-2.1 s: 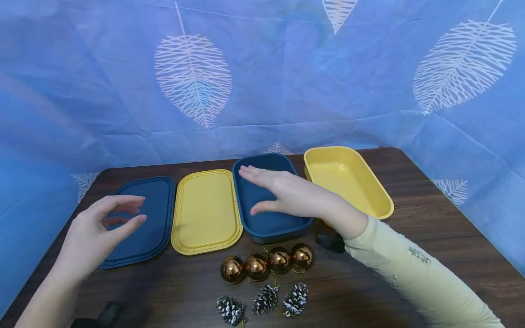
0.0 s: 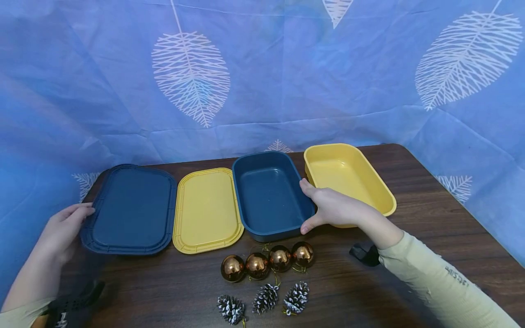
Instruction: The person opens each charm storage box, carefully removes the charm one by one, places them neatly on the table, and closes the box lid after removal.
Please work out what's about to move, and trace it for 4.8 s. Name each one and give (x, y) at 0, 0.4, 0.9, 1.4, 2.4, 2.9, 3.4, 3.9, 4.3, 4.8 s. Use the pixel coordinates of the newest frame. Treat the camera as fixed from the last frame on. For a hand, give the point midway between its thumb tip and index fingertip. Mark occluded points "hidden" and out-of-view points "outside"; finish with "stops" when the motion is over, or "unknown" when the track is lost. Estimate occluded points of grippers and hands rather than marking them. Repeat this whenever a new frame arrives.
dark blue plastic lid: (130, 210) (127, 187) (183, 169) (215, 177) (248, 187) (251, 185) (255, 185) (256, 185) (270, 186) (274, 188)
left hand: (103, 201) (102, 175) (165, 155) (211, 149) (270, 155) (286, 165) (292, 169) (291, 170) (255, 173) (247, 181)
right hand: (305, 204) (303, 207) (305, 209) (304, 209) (304, 209) (302, 201) (292, 195) (294, 196) (311, 195) (317, 200)

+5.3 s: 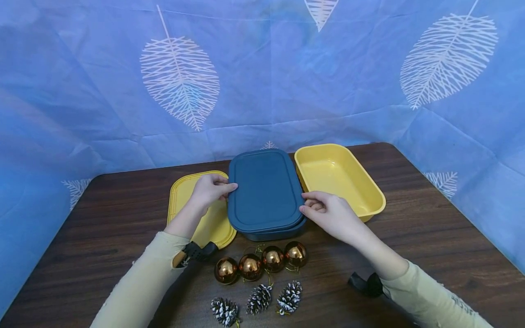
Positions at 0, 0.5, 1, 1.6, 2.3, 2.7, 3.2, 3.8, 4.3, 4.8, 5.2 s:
yellow plastic lid: (203, 212) (203, 212) (203, 212) (203, 212) (203, 212) (203, 212) (203, 212) (201, 212) (198, 212) (193, 201) (188, 188)
left hand: (239, 183) (242, 182) (243, 184) (239, 185) (221, 187) (190, 194) (174, 203) (176, 207) (173, 200) (173, 179) (175, 155)
right hand: (308, 202) (310, 204) (310, 207) (307, 204) (324, 196) (350, 192) (370, 197) (375, 197) stops

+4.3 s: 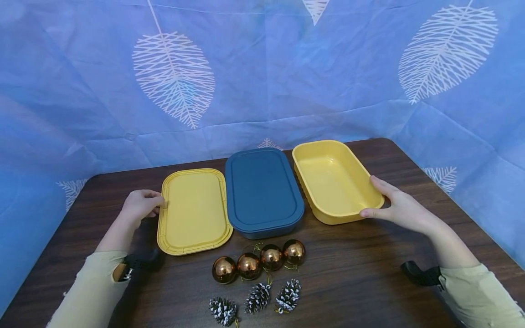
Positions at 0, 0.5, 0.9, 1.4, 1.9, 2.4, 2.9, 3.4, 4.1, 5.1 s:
yellow plastic lid: (194, 211) (189, 200) (183, 188) (188, 160) (242, 152) (286, 156) (305, 163) (314, 160) (325, 159) (340, 170)
left hand: (169, 199) (169, 178) (170, 154) (168, 123) (224, 113) (278, 115) (302, 120) (315, 119) (326, 126) (308, 163)

